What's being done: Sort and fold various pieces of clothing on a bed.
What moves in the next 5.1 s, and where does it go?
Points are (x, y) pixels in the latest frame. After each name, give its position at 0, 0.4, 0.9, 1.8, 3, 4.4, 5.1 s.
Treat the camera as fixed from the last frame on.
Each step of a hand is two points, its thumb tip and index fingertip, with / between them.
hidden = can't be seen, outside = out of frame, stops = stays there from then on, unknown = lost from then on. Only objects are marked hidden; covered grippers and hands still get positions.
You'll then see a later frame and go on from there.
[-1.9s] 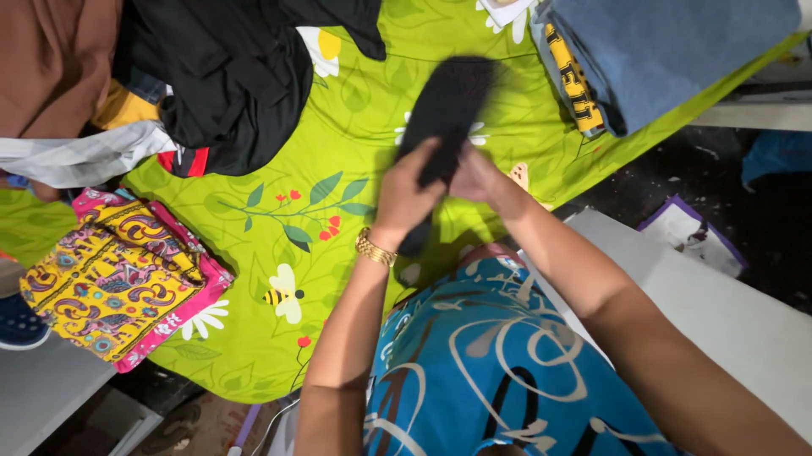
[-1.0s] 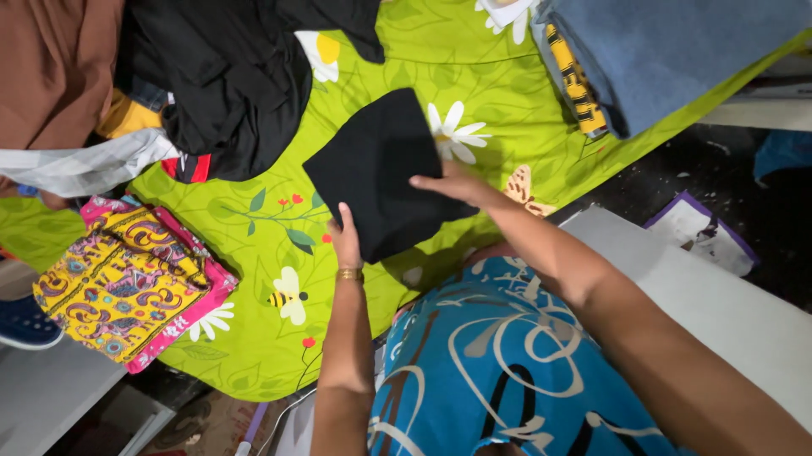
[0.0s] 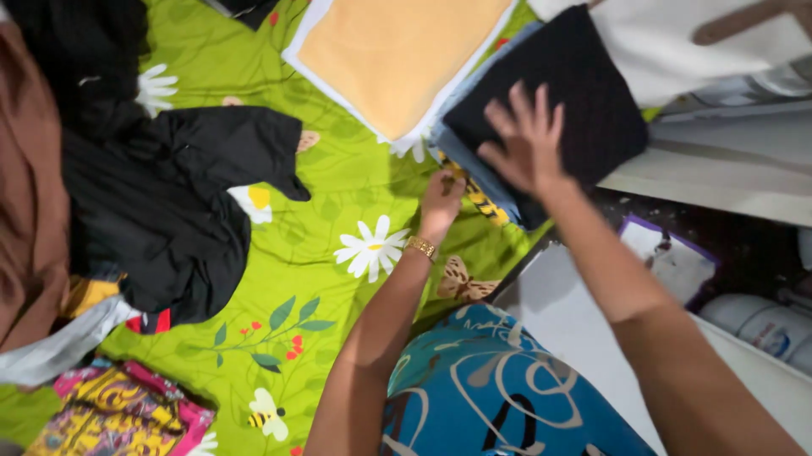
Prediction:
folded black garment: (558, 108) (556, 113) (542, 118) stops
gray and white checkered pants: (66, 342) (66, 342) outside outside outside outside outside
left hand: (462, 180)/(454, 173) (402, 200)/(402, 199) (120, 293)/(124, 296) (199, 364)/(189, 346) (173, 414)/(128, 415) (218, 354)/(189, 342) (197, 433)/(202, 397)
right hand: (482, 151)/(499, 103) (477, 143)/(484, 112) (242, 276)/(226, 275) (93, 321)/(112, 322) (239, 299)/(227, 266) (203, 394)/(165, 364) (175, 332)/(166, 325)

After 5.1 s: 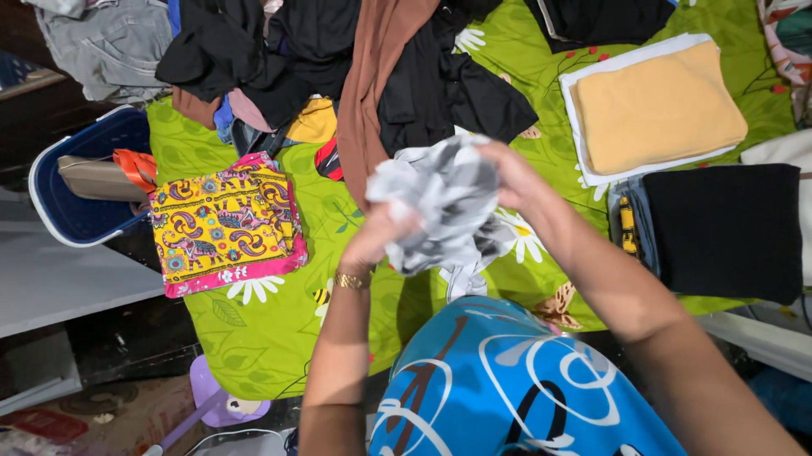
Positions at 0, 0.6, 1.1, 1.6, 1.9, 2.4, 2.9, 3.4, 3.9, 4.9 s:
gray and white checkered pants: (438, 205) (420, 211) (453, 200) (463, 201) (443, 196) (466, 207) (469, 205) (461, 201) (450, 204) (450, 211)
left hand: (414, 226)/(425, 212) (348, 174)/(370, 168) (417, 238)/(420, 230) (420, 224)/(427, 209) (402, 186)/(407, 167) (454, 251)/(460, 233) (451, 237)/(455, 216) (412, 201)/(422, 186) (401, 181)/(412, 169) (401, 181)/(416, 171)
right hand: (469, 156)/(455, 153) (465, 244)/(462, 234) (475, 195)/(459, 185) (504, 148)/(479, 156) (484, 186)/(466, 172) (499, 164)/(478, 157) (506, 151)/(482, 156) (511, 166)/(491, 175) (493, 214)/(469, 207) (478, 232)/(463, 221)

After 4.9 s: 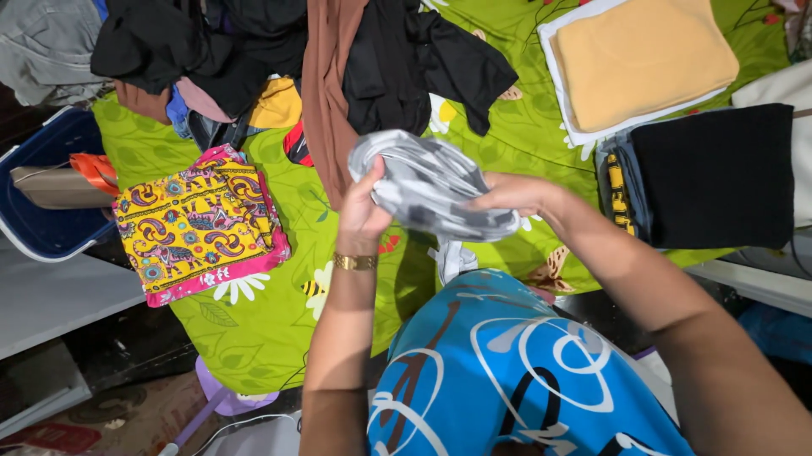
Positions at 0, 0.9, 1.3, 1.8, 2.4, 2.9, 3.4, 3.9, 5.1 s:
gray and white checkered pants: (431, 187) (445, 212) (453, 174) (447, 93) (408, 164) (413, 166) (424, 165) (411, 168) (419, 164)
left hand: (375, 160)/(391, 147) (427, 192)/(438, 184) (420, 175)/(410, 162) (298, 145)/(284, 129) (348, 147)/(349, 122) (412, 169)/(415, 157) (395, 163)/(401, 154) (358, 137)/(374, 137) (384, 141)/(401, 136)
right hand: (463, 207)/(447, 196) (465, 160)/(430, 176) (471, 130)/(426, 154) (510, 114)/(501, 114) (476, 148)/(473, 128) (428, 171)/(419, 157) (469, 167)/(451, 154) (464, 196)/(463, 195) (476, 195)/(460, 186)

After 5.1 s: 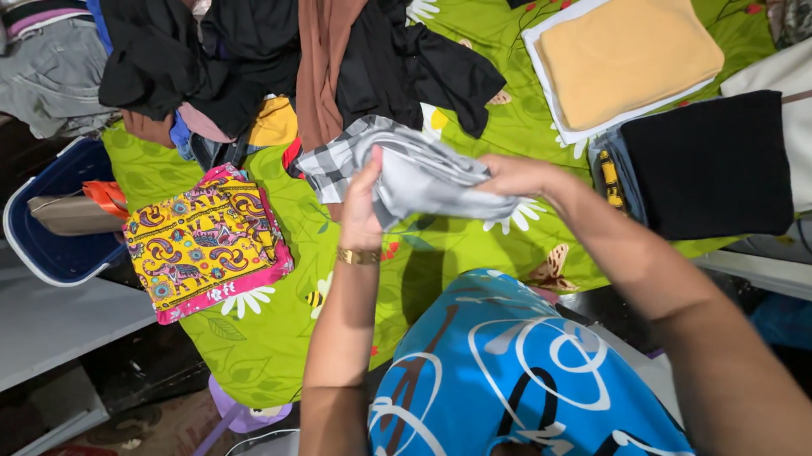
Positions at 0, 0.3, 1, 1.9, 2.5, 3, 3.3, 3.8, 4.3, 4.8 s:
gray and white checkered pants: (412, 171) (438, 167) (438, 180) (419, 175) (443, 167) (451, 166) (431, 177) (460, 171) (450, 123) (433, 141)
left hand: (375, 151)/(392, 145) (425, 204)/(409, 177) (438, 186)/(449, 180) (369, 145)/(389, 136) (442, 205)/(448, 185) (445, 210)/(452, 183) (389, 156)/(407, 144) (439, 179)/(433, 158) (337, 143)/(329, 160) (290, 143)/(286, 136)
right hand: (471, 198)/(455, 189) (490, 130)/(473, 131) (466, 155)/(452, 137) (463, 176)/(448, 163) (475, 147)/(457, 146) (485, 140)/(464, 138) (484, 194)/(463, 161) (494, 162)/(459, 153) (527, 94)/(508, 97) (526, 96)/(511, 99)

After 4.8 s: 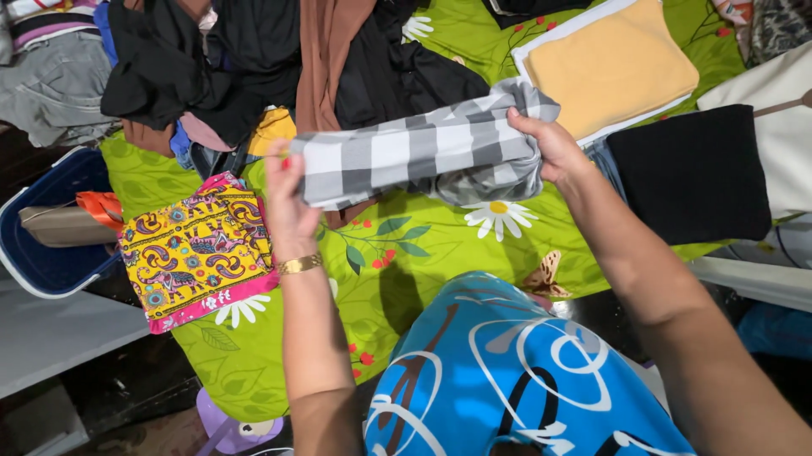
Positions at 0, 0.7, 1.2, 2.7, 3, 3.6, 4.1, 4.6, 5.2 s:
gray and white checkered pants: (425, 152) (403, 163) (424, 170) (391, 99) (383, 92) (385, 99) (395, 109) (389, 128) (382, 122)
left hand: (288, 152)/(284, 146) (341, 179)/(324, 162) (399, 170)/(391, 153) (241, 42)/outside (226, 40)/(190, 36) (242, 60)/(223, 55) (281, 82)/(312, 54) (260, 78)/(279, 71) (291, 86)/(292, 67)
right hand: (512, 111)/(498, 115) (469, 191)/(473, 170) (494, 187)/(491, 159) (529, 56)/(502, 56) outside (508, 30)/(492, 9) (509, 73)/(455, 30) (472, 98)/(439, 82) (444, 65)/(441, 46)

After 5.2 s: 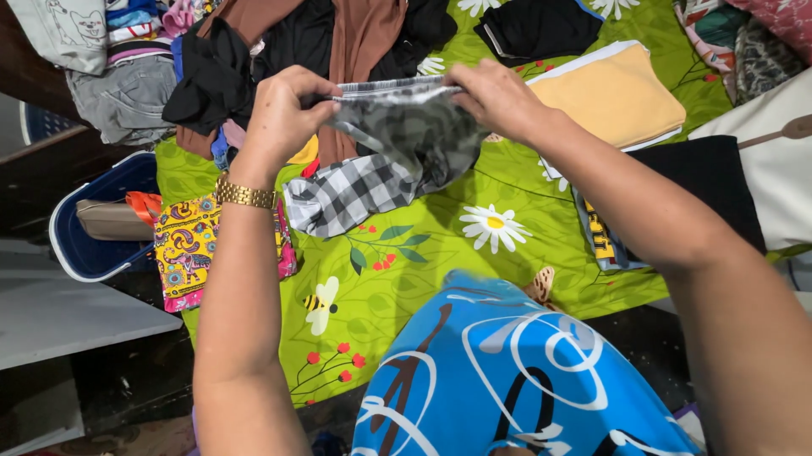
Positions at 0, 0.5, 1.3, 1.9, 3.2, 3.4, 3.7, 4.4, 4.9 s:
gray and white checkered pants: (400, 142) (408, 131) (402, 140) (392, 149) (363, 40) (355, 48) (343, 49) (295, 83) (438, 186)
left hand: (331, 105)/(334, 91) (347, 103)/(362, 85) (388, 110)/(373, 58) (389, 130)/(379, 112) outside/(71, 4) outside outside outside (323, 125)/(337, 145)
right hand: (453, 102)/(451, 88) (445, 89)/(433, 63) (415, 84)/(434, 57) (405, 130)/(395, 87) unknown

